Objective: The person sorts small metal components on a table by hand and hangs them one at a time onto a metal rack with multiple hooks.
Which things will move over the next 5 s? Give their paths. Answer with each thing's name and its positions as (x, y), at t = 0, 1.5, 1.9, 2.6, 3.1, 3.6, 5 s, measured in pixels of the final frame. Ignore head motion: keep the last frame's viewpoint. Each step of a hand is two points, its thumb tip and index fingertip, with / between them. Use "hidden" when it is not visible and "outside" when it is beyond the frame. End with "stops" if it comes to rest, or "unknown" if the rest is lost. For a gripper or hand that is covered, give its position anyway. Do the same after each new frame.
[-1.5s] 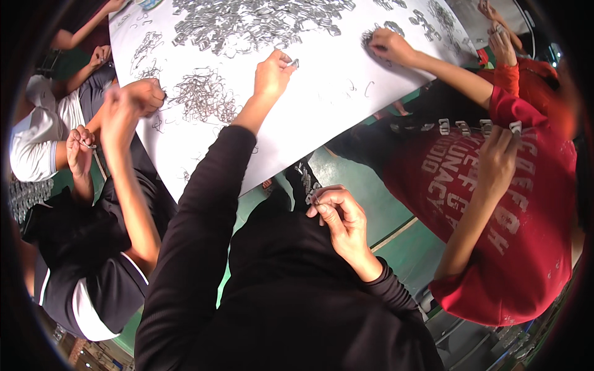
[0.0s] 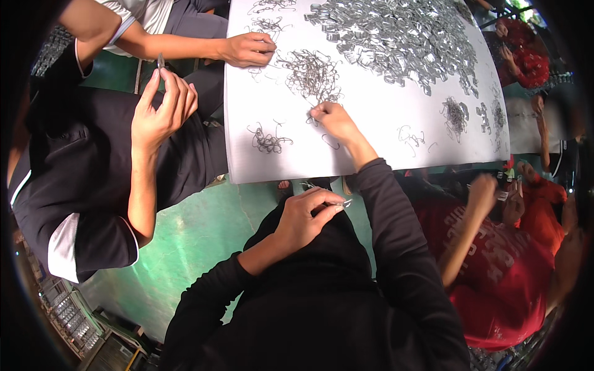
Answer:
long chain of buckles and hooks: (320, 193) (394, 179) (381, 183) (335, 183) (332, 189) (347, 190) (403, 200)
silver metal buckle: (344, 204) (395, 187) hidden hidden hidden hidden hidden
silver metal buckle: hidden (382, 78) (390, 172) (342, 188) (344, 194) (355, 192) (405, 213)
thin wire hook: hidden hidden hidden hidden (328, 128) (354, 123) hidden
left hand: (336, 207)/(339, 201) (382, 85)/(380, 83) (384, 171)/(385, 167) (335, 195)/(334, 190) (333, 200)/(334, 194) (343, 197)/(347, 191) (386, 66)/(378, 55)
right hand: (313, 112)/(314, 117) (396, 198)/(402, 195) (386, 187)/(391, 184) (356, 160)/(356, 157) (331, 129)/(330, 130) (362, 127)/(359, 128) (405, 219)/(410, 219)

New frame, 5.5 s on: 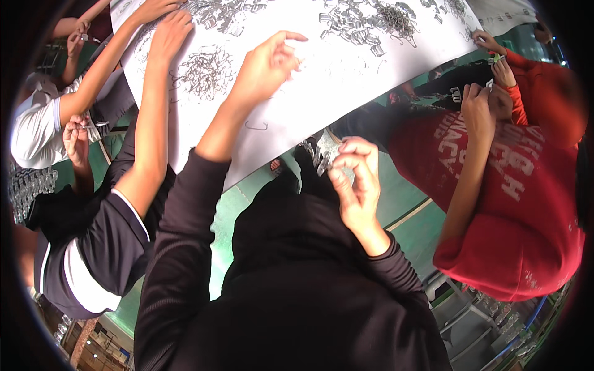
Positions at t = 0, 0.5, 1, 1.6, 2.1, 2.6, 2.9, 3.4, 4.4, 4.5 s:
long chain of buckles and hooks: (317, 156) (301, 162) (267, 192) (295, 205) (336, 209) (390, 218) (398, 244) (407, 266) (381, 318) (378, 324)
silver metal buckle: (293, 65) (293, 164) (276, 191) (290, 214) (338, 219) (400, 233) (410, 262) (417, 292) hidden hidden
thin wire hook: hidden hidden (258, 117) (302, 218) (380, 230) (431, 265) (432, 273) (425, 298) (408, 364) (408, 369)
left hand: (302, 60)/(304, 46) (296, 170)/(307, 158) (273, 200)/(272, 180) (278, 224)/(285, 208) (329, 228)/(339, 213) (387, 242)/(403, 230) (401, 267)/(418, 256) (408, 290)/(425, 289) (403, 342)/(414, 347) (405, 337)/(416, 342)
right hand: (328, 171)/(334, 167) (303, 178)/(306, 171) (259, 116)/(263, 114) (312, 229)/(311, 225) (376, 244)/(381, 236) (424, 277)/(424, 271) (431, 282)/(426, 274) (426, 306)/(421, 298) outside/(406, 368) outside/(408, 370)

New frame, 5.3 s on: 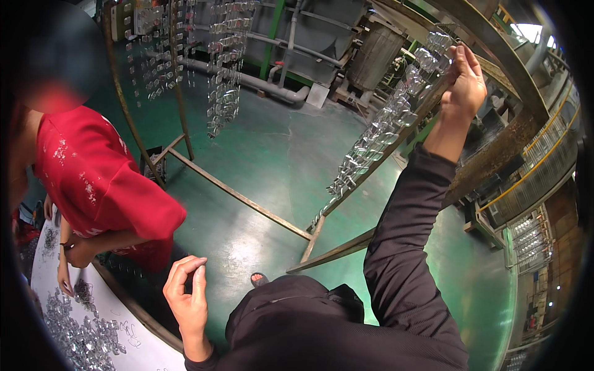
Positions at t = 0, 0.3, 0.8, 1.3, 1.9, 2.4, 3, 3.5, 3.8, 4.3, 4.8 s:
long chain of buckles and hooks: (388, 144) (401, 146) (393, 146) (382, 144) (382, 144) (375, 146) (378, 148) (374, 146) (381, 144) (381, 144) hidden
short chain of buckles and hooks: hidden hidden hidden hidden hidden (323, 203) (325, 208) (325, 206) (326, 213) (334, 219) (263, 266)
thin wire hook: (457, 43) (472, 31) (472, 26) hidden hidden hidden hidden hidden hidden hidden hidden
left hand: (206, 267)/(207, 261) (207, 261)/(208, 256) (209, 256)/(212, 251) (212, 263)/(213, 258) (207, 278)/(208, 274) (206, 279)/(208, 274) (206, 287)/(207, 282) (204, 295)/(205, 290) (206, 297)/(207, 293) (210, 305)/(211, 300) (180, 319)/(177, 312)
right hand: (466, 48)/(468, 47) (476, 34)/(478, 35) (476, 27)/(477, 28) (382, 166)/(381, 165) (331, 212)/(338, 211) (329, 199)/(333, 196) (324, 202)/(328, 200) (327, 202)/(330, 201) (333, 203)/(335, 204) (342, 212)/(343, 211) (281, 256)/(279, 256)

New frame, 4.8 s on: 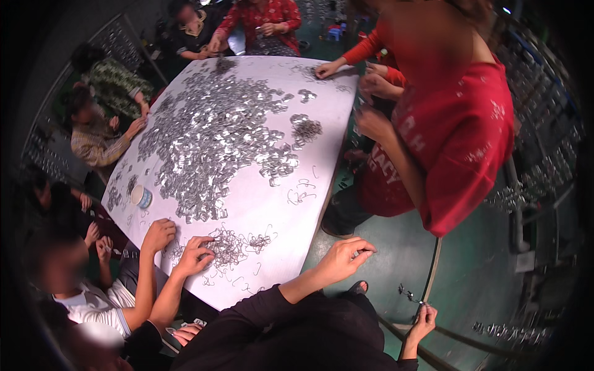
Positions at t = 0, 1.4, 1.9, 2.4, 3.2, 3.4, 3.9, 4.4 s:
short chain of buckles and hooks: (410, 296) (330, 245) (315, 273) (300, 283) (309, 282) (313, 282) (316, 258) (323, 225)
thin wire hook: hidden hidden hidden hidden (308, 268) (309, 270) (326, 255) hidden
left hand: (368, 254)/(373, 249) (322, 245)/(320, 238) (310, 280)/(308, 275) (302, 285)/(300, 281) (309, 285)/(307, 281) (313, 285)/(308, 281) (233, 209)/(224, 203) (242, 124)/(233, 116)
right hand: (424, 307)/(423, 306) (338, 252)/(338, 248) (322, 279)/(318, 273) (264, 261)/(261, 260) (312, 268)/(316, 268) (313, 273)/(315, 271) (326, 258)/(327, 254) (332, 232)/(332, 226)

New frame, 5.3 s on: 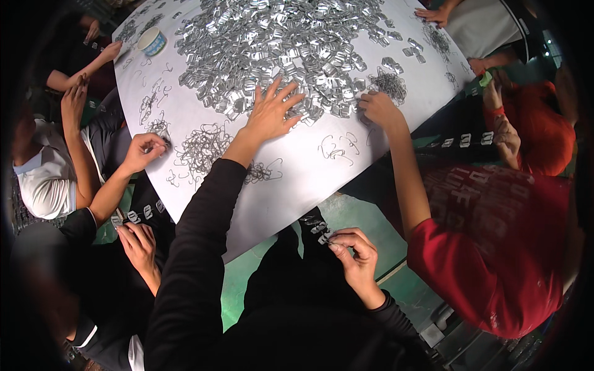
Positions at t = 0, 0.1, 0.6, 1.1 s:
short chain of buckles and hooks: (318, 229) (321, 234) (321, 246) (312, 254)
left hand: (298, 117)/(302, 96) (292, 128)/(299, 106) (323, 110)/(316, 101) (292, 131)/(288, 124)
right hand: (331, 244)/(332, 241) (331, 247)/(330, 244) (332, 258)/(330, 256) (319, 262)/(317, 261)

